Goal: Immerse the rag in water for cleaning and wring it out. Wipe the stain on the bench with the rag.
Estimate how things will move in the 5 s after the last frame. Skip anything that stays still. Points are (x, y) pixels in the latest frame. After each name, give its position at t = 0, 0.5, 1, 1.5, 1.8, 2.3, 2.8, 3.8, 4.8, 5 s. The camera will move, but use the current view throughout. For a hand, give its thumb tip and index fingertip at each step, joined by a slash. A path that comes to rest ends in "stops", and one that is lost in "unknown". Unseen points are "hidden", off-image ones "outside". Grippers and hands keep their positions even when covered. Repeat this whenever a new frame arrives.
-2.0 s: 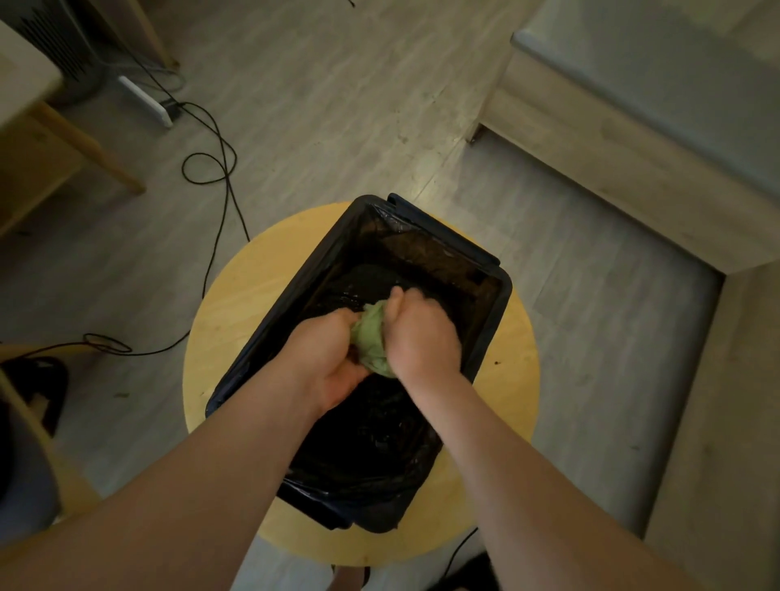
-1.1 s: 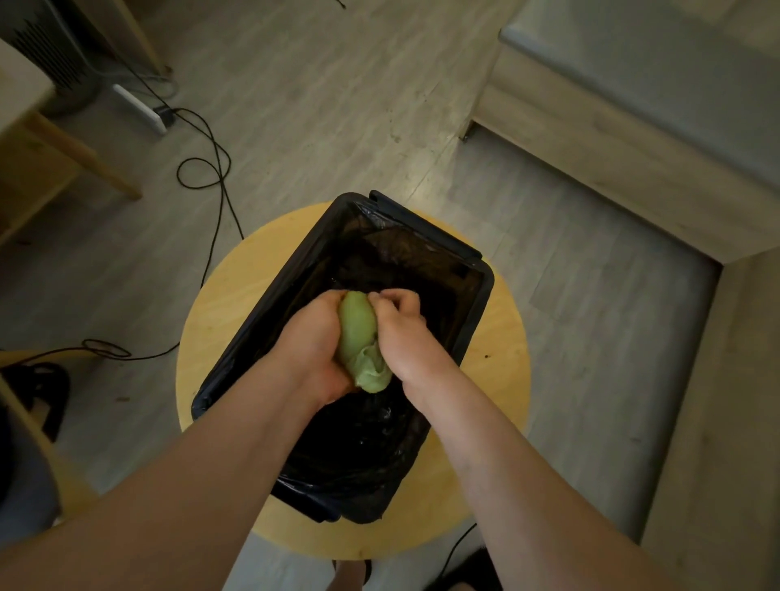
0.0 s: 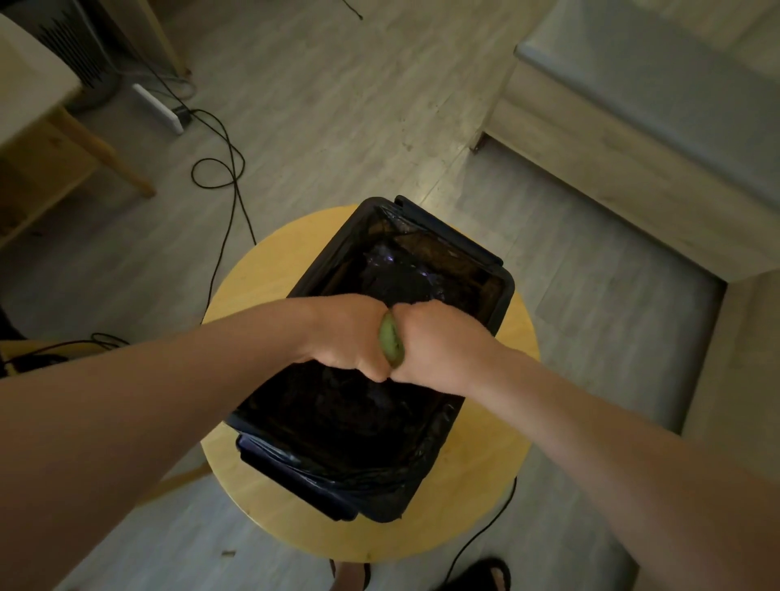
light green rag: (390, 339) (399, 334) (385, 318) (370, 334) (372, 329) (376, 321) (387, 340) hidden outside outside
left hand: (379, 377)/(372, 361) (366, 337)/(374, 305) (390, 360)/(379, 299) (395, 377)/(395, 371) (384, 392)/(366, 367) (369, 333)/(362, 339) (405, 399)/(388, 385) (353, 317)/(349, 316) outside outside
right hand: (382, 365)/(391, 343) (376, 361)/(398, 343) (423, 289)/(368, 323) (382, 349)/(364, 266) (399, 335)/(400, 326) (388, 334)/(372, 297) (399, 347)/(404, 329) (396, 355)/(397, 342) outside outside

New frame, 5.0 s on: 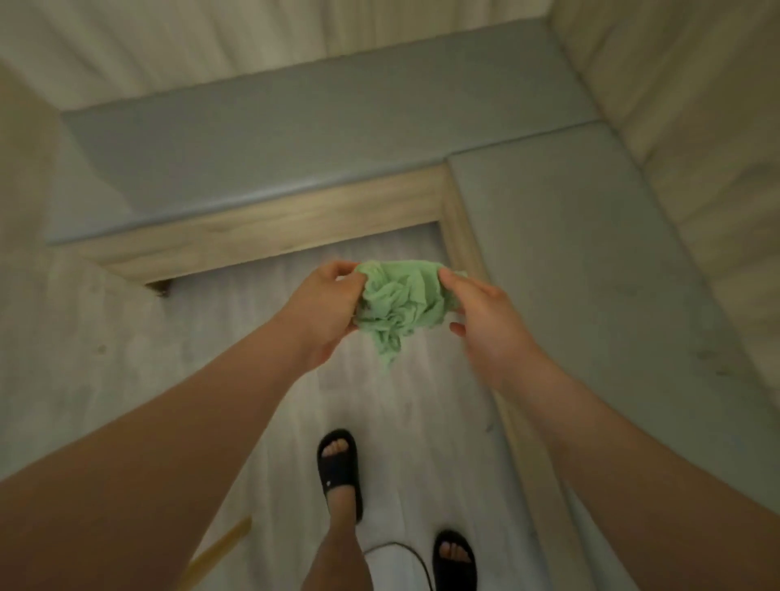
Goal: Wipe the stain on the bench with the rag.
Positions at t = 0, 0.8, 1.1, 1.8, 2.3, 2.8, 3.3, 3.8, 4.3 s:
light green rag: (400, 300) (478, 71) (553, 89) (641, 114) (593, 181) (594, 138) (512, 175) (514, 176) (567, 190)
left hand: (364, 276)/(377, 279) (444, 48)/(462, 59) (536, 87)/(537, 90) (601, 89)/(619, 87) (546, 143)/(550, 141) (520, 150)/(539, 133) (499, 125)/(498, 127) (513, 142)/(515, 143) (563, 190)/(587, 169)
right hand: (443, 276)/(423, 284) (518, 65)/(516, 61) (600, 66)/(599, 69) (705, 114)/(684, 132) (592, 164)/(633, 179) (573, 118)/(608, 113) (489, 174)/(506, 158) (490, 177)/(515, 161) (573, 191)/(596, 183)

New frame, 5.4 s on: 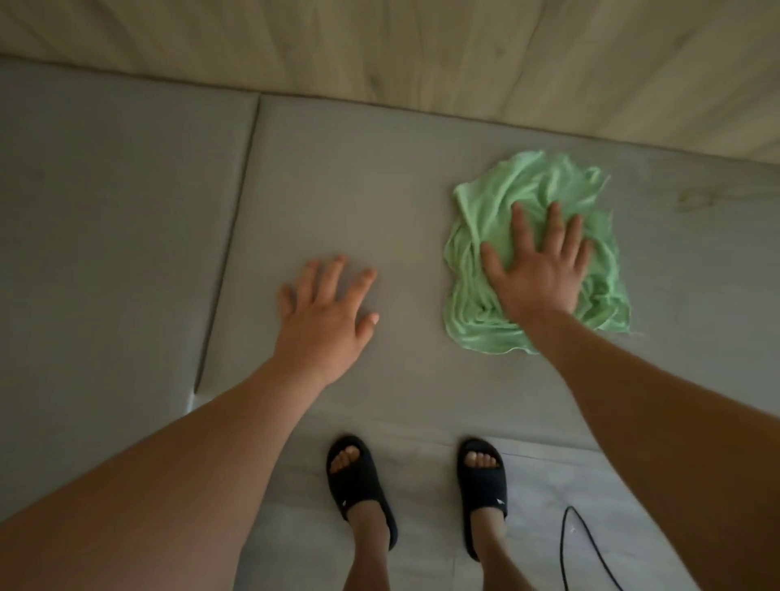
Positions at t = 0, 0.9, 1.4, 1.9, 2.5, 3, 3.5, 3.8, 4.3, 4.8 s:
light green rag: (534, 256) (501, 361) (581, 256) (528, 200) (732, 226) (741, 220) (761, 238) (631, 211) outside (688, 388)
left hand: (372, 318)/(366, 271) (439, 291)/(448, 231) (449, 288)/(425, 192) (451, 282)/(422, 188) (627, 286)/(583, 210) (627, 287)/(591, 211) (558, 260)/(533, 221) (531, 294)/(503, 226) (512, 304)/(510, 259) (538, 363)/(521, 320)
right hand: (485, 248)/(520, 210) (453, 380)/(466, 322) (528, 223)/(572, 190) (484, 168)/(503, 132) (721, 197)/(742, 169) (697, 182)/(747, 170) (736, 216)/(751, 190) (587, 192)/(592, 164) (767, 289)/outside (665, 403)/(671, 353)

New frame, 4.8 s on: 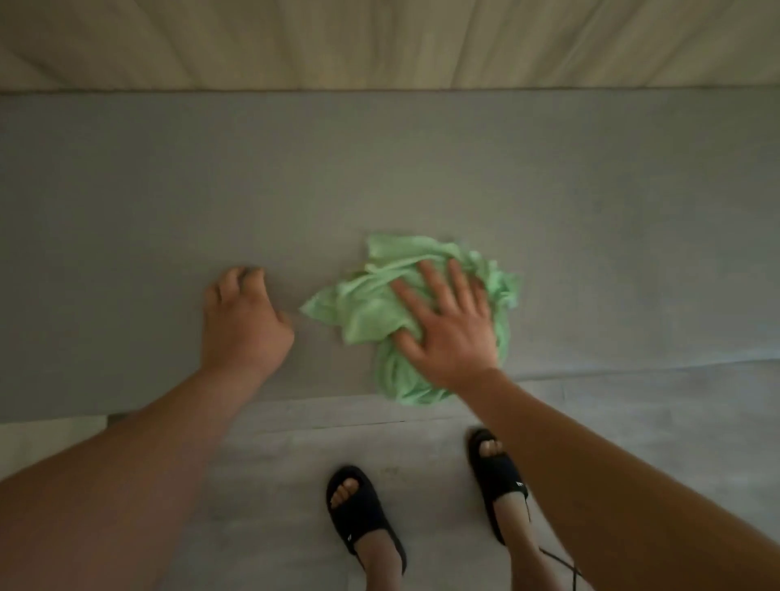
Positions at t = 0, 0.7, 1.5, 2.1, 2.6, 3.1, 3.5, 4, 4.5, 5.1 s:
light green rag: (420, 312) (450, 313) (483, 316) (598, 325) (608, 284) (547, 215) (541, 134) (701, 121) (661, 148) (637, 335)
left hand: (268, 319)/(249, 281) (301, 302)/(297, 276) (414, 308)/(399, 269) (562, 344)/(557, 316) (579, 268)/(540, 257) (473, 222)/(442, 206) (498, 239)/(435, 182) (542, 246)/(484, 178) (540, 251)/(481, 180) (517, 280)/(511, 264)
right hand: (399, 331)/(403, 282) (427, 326)/(436, 276) (454, 340)/(453, 293) (611, 340)/(609, 331) (664, 242)/(666, 226) (491, 242)/(511, 194) (487, 156)/(512, 113) (667, 130)/(709, 108) (615, 160)/(643, 120) (616, 332)/(656, 300)

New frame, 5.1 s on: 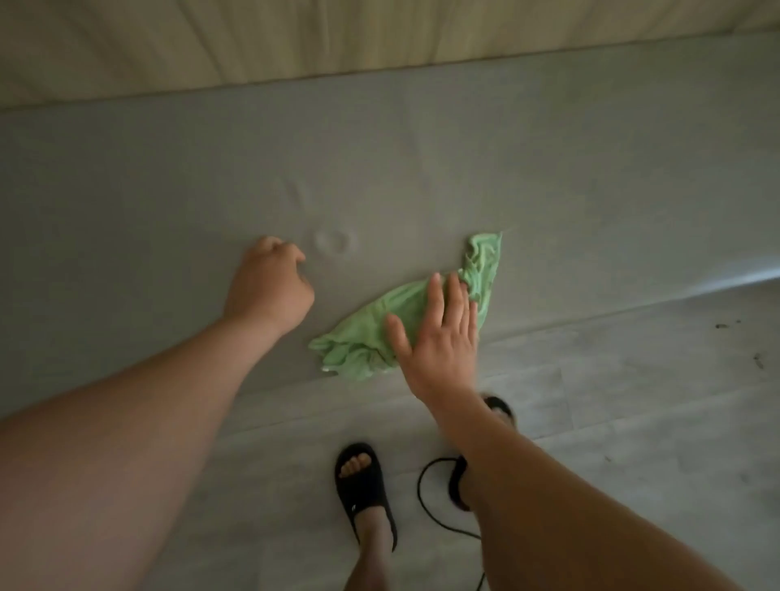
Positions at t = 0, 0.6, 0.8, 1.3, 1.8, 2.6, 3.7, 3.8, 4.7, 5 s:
light green rag: (417, 317) (460, 300) (563, 275) (500, 194) (494, 153) (523, 103) (566, 210) (624, 197) (752, 227) outside
left hand: (289, 280)/(294, 262) (368, 279)/(353, 239) (444, 237)/(426, 199) (447, 225)/(434, 185) (436, 190)/(413, 177) (504, 167)/(451, 131) (497, 167)/(454, 130) (508, 176)/(481, 142) (639, 215)/(633, 178) (681, 195)/(661, 166)
right hand: (391, 318)/(438, 279) (425, 327)/(429, 270) (536, 263)/(562, 218) (459, 190)/(456, 144) (453, 165)/(465, 114) (479, 91)/(502, 57) (547, 238)/(541, 190) (595, 204)/(605, 160) (722, 230)/(739, 195) outside

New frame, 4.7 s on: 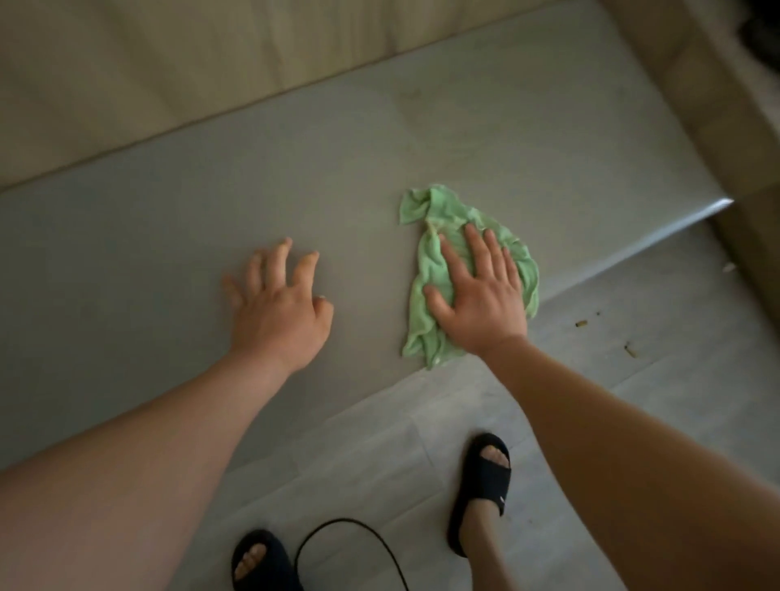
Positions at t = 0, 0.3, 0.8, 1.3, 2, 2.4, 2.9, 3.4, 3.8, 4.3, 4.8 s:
light green rag: (466, 275) (559, 220) (415, 160) (375, 130) (445, 91) (548, 120) (512, 79) (586, 42) (639, 118) (667, 189) (611, 245)
left hand: (316, 300)/(306, 255) (376, 257)/(354, 226) (342, 203)/(313, 184) (392, 217)/(311, 156) (387, 222)/(310, 163) (388, 218)/(305, 155) (493, 121)/(451, 91) (514, 112)/(467, 76) (542, 133)/(502, 96) (569, 181)/(535, 140) (549, 191)/(529, 178)
right hand: (431, 287)/(447, 239) (529, 213)/(563, 178) (375, 176)/(377, 128) (350, 146)/(322, 113) (403, 87)/(429, 51) (515, 112)/(547, 81) (480, 80)/(473, 48) (560, 22)/outside (615, 97)/(644, 69) (652, 157)/(710, 160) (603, 242)/(636, 224)

